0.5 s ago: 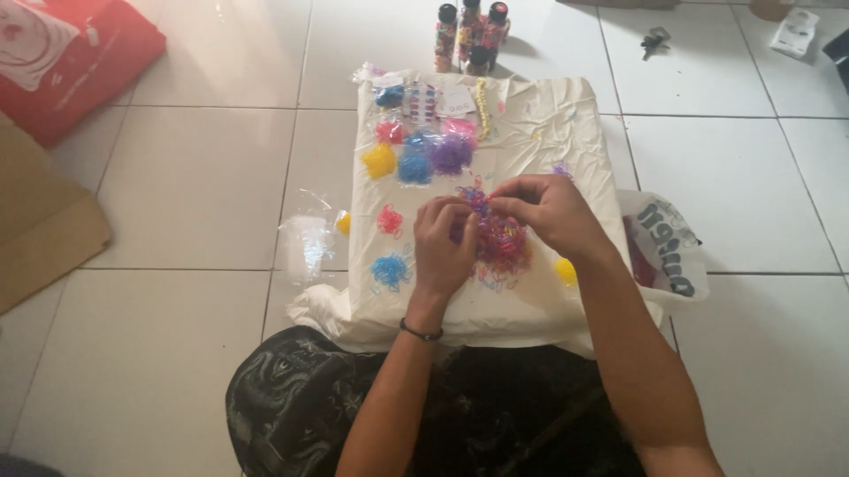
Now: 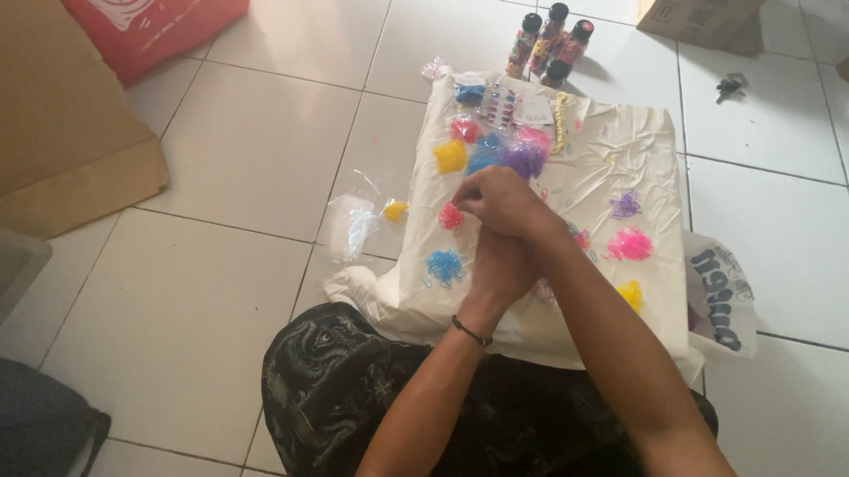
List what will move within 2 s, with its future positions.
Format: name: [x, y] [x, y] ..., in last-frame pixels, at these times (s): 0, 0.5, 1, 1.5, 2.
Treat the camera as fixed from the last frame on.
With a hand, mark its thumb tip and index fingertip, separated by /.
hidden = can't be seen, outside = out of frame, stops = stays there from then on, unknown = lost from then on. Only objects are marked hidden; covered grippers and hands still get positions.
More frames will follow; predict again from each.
left hand: [542, 235]/[531, 226] [528, 223]/[533, 216] [501, 224]/[523, 211] [508, 227]/[525, 212] [509, 229]/[526, 212]
right hand: [460, 206]/[453, 203] [499, 181]/[501, 179] [571, 273]/[578, 241] [567, 289]/[572, 265] [569, 283]/[569, 275]

